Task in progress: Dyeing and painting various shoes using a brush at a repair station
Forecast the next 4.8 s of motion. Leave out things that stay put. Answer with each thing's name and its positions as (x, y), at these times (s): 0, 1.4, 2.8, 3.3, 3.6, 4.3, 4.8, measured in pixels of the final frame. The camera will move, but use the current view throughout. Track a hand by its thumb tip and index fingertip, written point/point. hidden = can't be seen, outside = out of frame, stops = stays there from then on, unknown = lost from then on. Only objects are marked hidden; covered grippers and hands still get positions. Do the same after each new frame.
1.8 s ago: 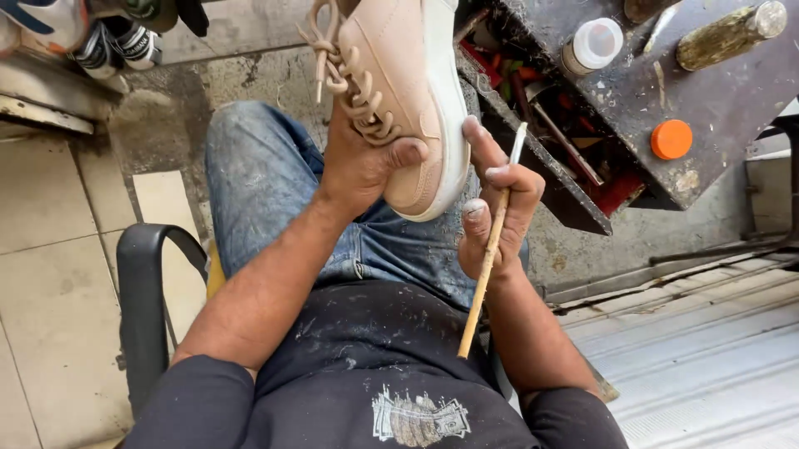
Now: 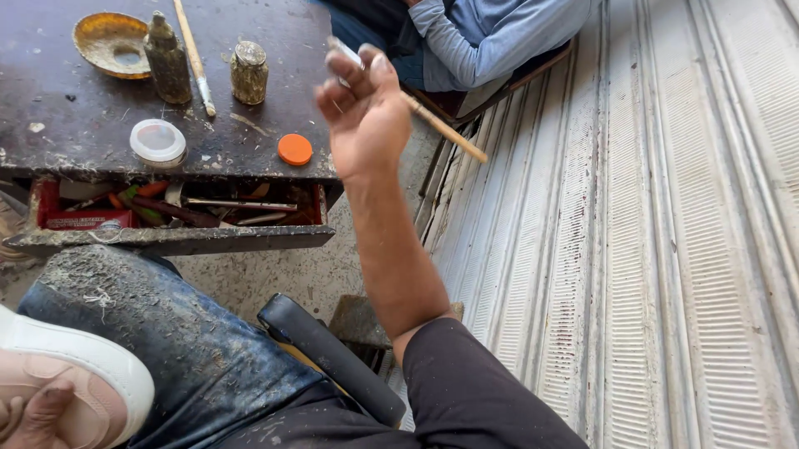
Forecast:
thin wooden paintbrush: (409, 102) (205, 226) (133, 292) (142, 265) (106, 241) (99, 269) (197, 302)
pink lace-up sneaker with white sole: (62, 387) (125, 361) (100, 424) (115, 424) (142, 397) (128, 411) (132, 388)
left hand: (66, 377)/(19, 402) (25, 304)/(10, 350) (34, 391)/outside (55, 400)/outside (73, 381)/outside (119, 443)/(80, 392) (108, 427)/(32, 350)
right hand: (371, 67)/(354, 57) (184, 252)/(153, 207) (93, 365)/(58, 308) (108, 344)/(79, 295) (94, 317)/(78, 281) (108, 345)/(85, 292) (169, 355)/(161, 291)

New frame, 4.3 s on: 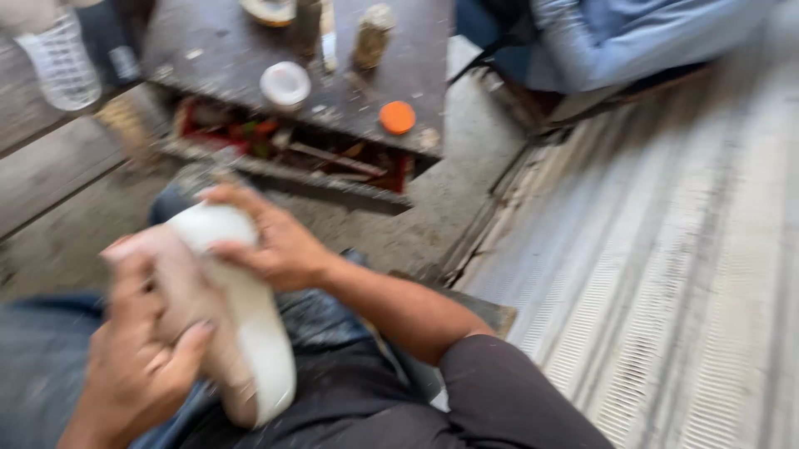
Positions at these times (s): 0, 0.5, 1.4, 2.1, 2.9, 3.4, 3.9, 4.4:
thin wooden paintbrush: (222, 181) (287, 234) (272, 268) (376, 220) (255, 255) (286, 230) (288, 245) (290, 261)
pink lace-up sneaker with white sole: (218, 312) (209, 299) (219, 305) (115, 271) (125, 291) (154, 296) (172, 287) (164, 290)
left hand: (206, 337)/(183, 285) (201, 320)/(160, 236) (244, 345)/(186, 248) (161, 282)/(66, 273) (212, 318)/(132, 244) (167, 255)/(144, 226) (152, 249)/(140, 245) (203, 359)/(139, 283)
right hand: (217, 249)/(207, 199) (255, 275)/(259, 216) (252, 319)/(249, 260) (350, 213)/(325, 184) (200, 267)/(222, 237) (239, 223)/(251, 205) (397, 136)/(369, 125) (242, 251)/(244, 240)

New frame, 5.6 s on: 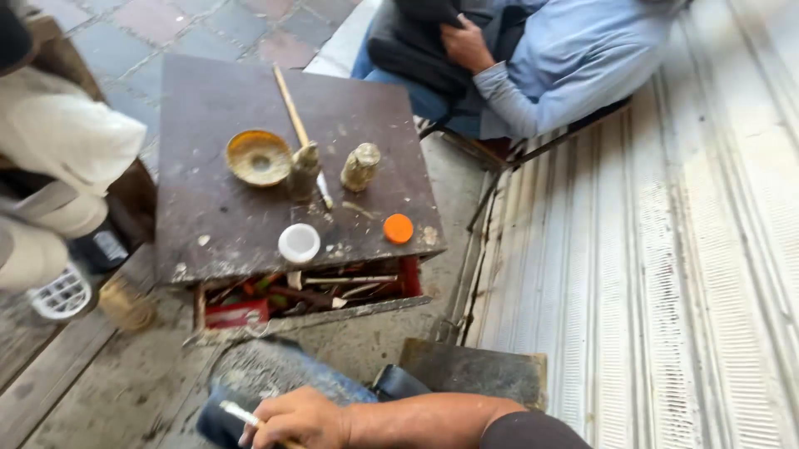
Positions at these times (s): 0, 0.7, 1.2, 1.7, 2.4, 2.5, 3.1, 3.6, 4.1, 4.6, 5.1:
thin wooden paintbrush: (265, 427) outside outside outside (283, 425) (298, 435) outside outside (341, 443) outside outside
white velcro-strap sneaker: (31, 206) (31, 206) (31, 206) (12, 201) (247, 410) (273, 442) outside outside outside outside outside
right hand: (276, 446)/(262, 448) outside outside outside outside/(238, 401) outside/(246, 421) outside outside outside outside outside

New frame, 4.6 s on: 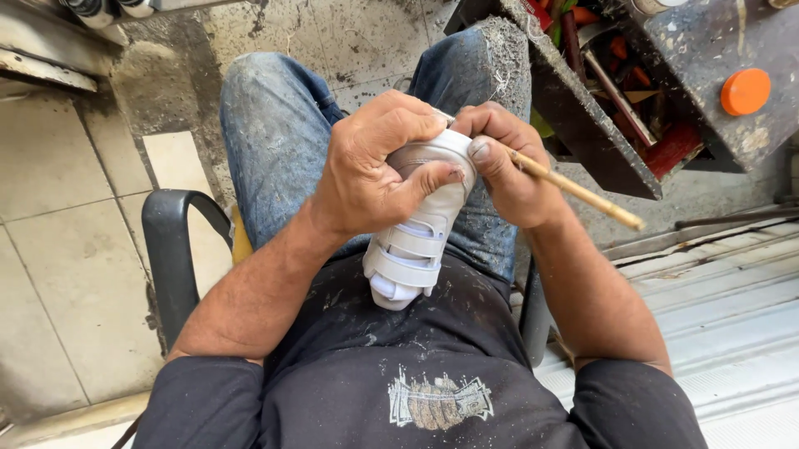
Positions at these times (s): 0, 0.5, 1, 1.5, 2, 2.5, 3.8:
thin wooden paintbrush: (534, 168) (501, 177) (528, 158) (562, 161) (527, 209) (528, 189) (524, 141)
white velcro-strap sneaker: (416, 221) (415, 212) (417, 215) (421, 230) (409, 221) (414, 219) (400, 154)
left hand: (461, 173)/(436, 135) (439, 148)/(423, 113) (447, 159)/(431, 121) (475, 171)/(463, 138) (439, 163)/(438, 131) (442, 161)/(437, 118) (362, 182)/(389, 97)
right hand: (477, 146)/(454, 144) (467, 143)/(441, 124) (465, 127)/(450, 130) (464, 141)/(466, 147) (454, 184)/(519, 171) (464, 160)/(516, 152) (474, 119)/(495, 89)

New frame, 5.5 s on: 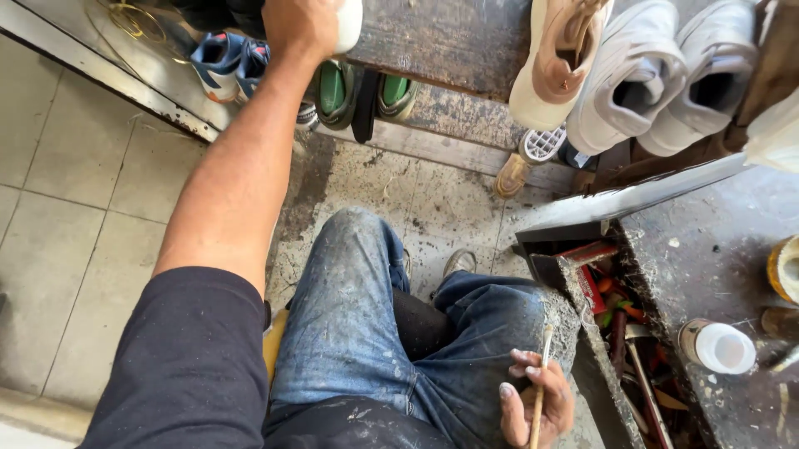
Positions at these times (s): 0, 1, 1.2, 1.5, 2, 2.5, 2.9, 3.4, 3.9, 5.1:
thin wooden paintbrush: (539, 397) outside outside outside outside outside (639, 420) (649, 404) (678, 391) outside
pink lace-up sneaker with white sole: (342, 22) (501, 341) (516, 345) (542, 345) (548, 340) (551, 347) (550, 394) (554, 388) (571, 376) (569, 370)
left hand: outside (475, 441)/(473, 312) (499, 388)/(491, 312) (522, 373)/(507, 316) (531, 350)/(517, 327) (532, 371)/(515, 335) (543, 438)/(531, 385) (557, 394)/(568, 302) (566, 374)/(576, 296) (575, 374)/(574, 278)
right hand: (508, 387)/(529, 374) (472, 427)/(532, 403) (500, 427)/(551, 410) (533, 425)/(574, 426) outside outside (588, 413)/(590, 386) (591, 396)/(590, 371) (631, 382)/(623, 367) (769, 367)/(783, 370)

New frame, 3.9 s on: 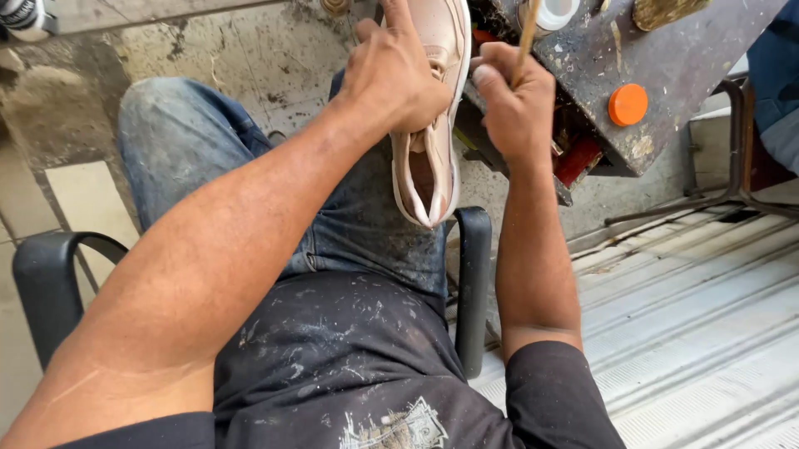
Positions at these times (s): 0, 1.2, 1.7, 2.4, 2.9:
thin wooden paintbrush: (526, 44) outside outside (562, 142) (534, 145)
left hand: (423, 92)/outside (434, 89)/outside (441, 82)/outside (422, 92)/outside (420, 94)/(382, 3)
right hand: (487, 66)/(474, 54) outside outside (479, 114)/(493, 115) (459, 109)/(466, 116)

